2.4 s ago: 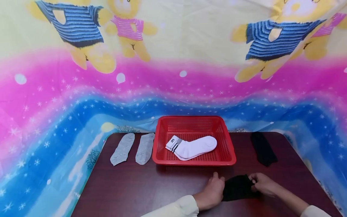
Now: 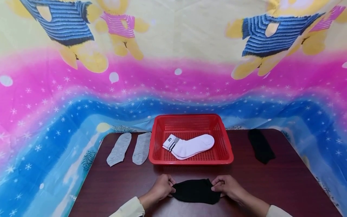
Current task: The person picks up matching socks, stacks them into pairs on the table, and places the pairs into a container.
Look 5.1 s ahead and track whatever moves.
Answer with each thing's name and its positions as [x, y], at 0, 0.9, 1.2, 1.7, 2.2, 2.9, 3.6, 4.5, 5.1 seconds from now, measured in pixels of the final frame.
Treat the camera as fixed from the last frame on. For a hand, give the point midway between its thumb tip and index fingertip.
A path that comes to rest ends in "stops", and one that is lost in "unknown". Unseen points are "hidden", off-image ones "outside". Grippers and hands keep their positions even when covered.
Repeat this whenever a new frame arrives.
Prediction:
black ankle sock: [196, 191] [196, 189] [190, 188] [188, 185] [200, 189] [194, 188] [192, 187] [191, 182] [191, 179]
left hand: [176, 191] [189, 183] [194, 182] [191, 183] [200, 184] [177, 186] [175, 186] [175, 183] [173, 179]
right hand: [214, 189] [204, 184] [193, 182] [197, 178] [201, 180] [214, 185] [213, 182] [211, 176] [212, 176]

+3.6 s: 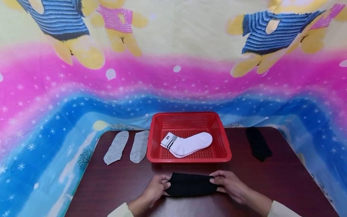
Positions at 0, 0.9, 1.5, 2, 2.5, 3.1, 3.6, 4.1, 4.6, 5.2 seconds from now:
black ankle sock: [190, 185] [190, 180] [190, 178] stops
black ankle sock: [258, 143] [258, 143] [258, 143] [258, 143] [258, 143] [258, 143] [255, 142] [258, 145] [262, 148] [265, 155]
left hand: [173, 184] [174, 181] [172, 178] [168, 177] [172, 177] [163, 160] stops
right hand: [211, 180] [210, 174] [210, 174] [210, 177] [225, 167] [258, 151] [261, 156] [259, 158] [258, 160] [257, 167]

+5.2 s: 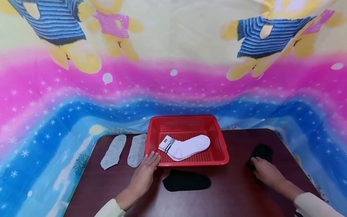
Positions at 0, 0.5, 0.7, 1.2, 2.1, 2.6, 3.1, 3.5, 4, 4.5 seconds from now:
black ankle sock: [261, 156] [255, 173] [250, 183] [233, 198] [221, 200] [222, 201] [221, 203] [215, 203] [196, 204] [191, 205]
left hand: [159, 163] [160, 163] [160, 163] [162, 162] [194, 192] [206, 197] unknown
right hand: [254, 168] [242, 184] [234, 192] [213, 198] [234, 192] [237, 193] [237, 196] [229, 197] [215, 201] [210, 201]

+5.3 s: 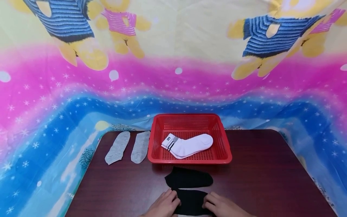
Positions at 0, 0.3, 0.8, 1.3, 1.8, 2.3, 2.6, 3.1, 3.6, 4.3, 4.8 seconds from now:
black ankle sock: [191, 203] [191, 202] [192, 202] [191, 192] [191, 194] [190, 192] [190, 191] [190, 185] [190, 180] stops
left hand: [181, 213] outside [181, 207] [176, 183] [176, 187] [174, 186] [174, 185] [173, 179] stops
right hand: [206, 213] outside [210, 207] [212, 185] [211, 187] [213, 183] [213, 183] [211, 177] [209, 174] stops

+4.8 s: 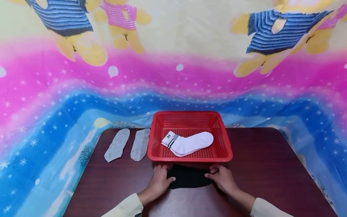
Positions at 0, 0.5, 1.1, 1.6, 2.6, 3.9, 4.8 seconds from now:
black ankle sock: [190, 177] [189, 179] [190, 179] [191, 180] [192, 162] [187, 136] [188, 142]
left hand: [174, 174] [173, 179] [176, 177] [175, 176] [173, 158] [173, 133] [172, 141]
right hand: [210, 173] [208, 177] [210, 176] [213, 175] [216, 158] [204, 132] [205, 139]

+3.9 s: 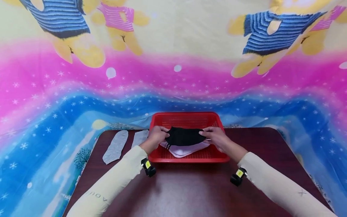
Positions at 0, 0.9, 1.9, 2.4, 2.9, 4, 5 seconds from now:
gray ankle sock: [139, 139] [139, 139] [139, 139] [139, 139] [139, 144] [142, 166] [172, 184]
left hand: [171, 134] [171, 142] [165, 149] [134, 157] [141, 160] [155, 183] [193, 189]
right hand: [203, 132] [204, 139] [210, 149] [223, 161] stops

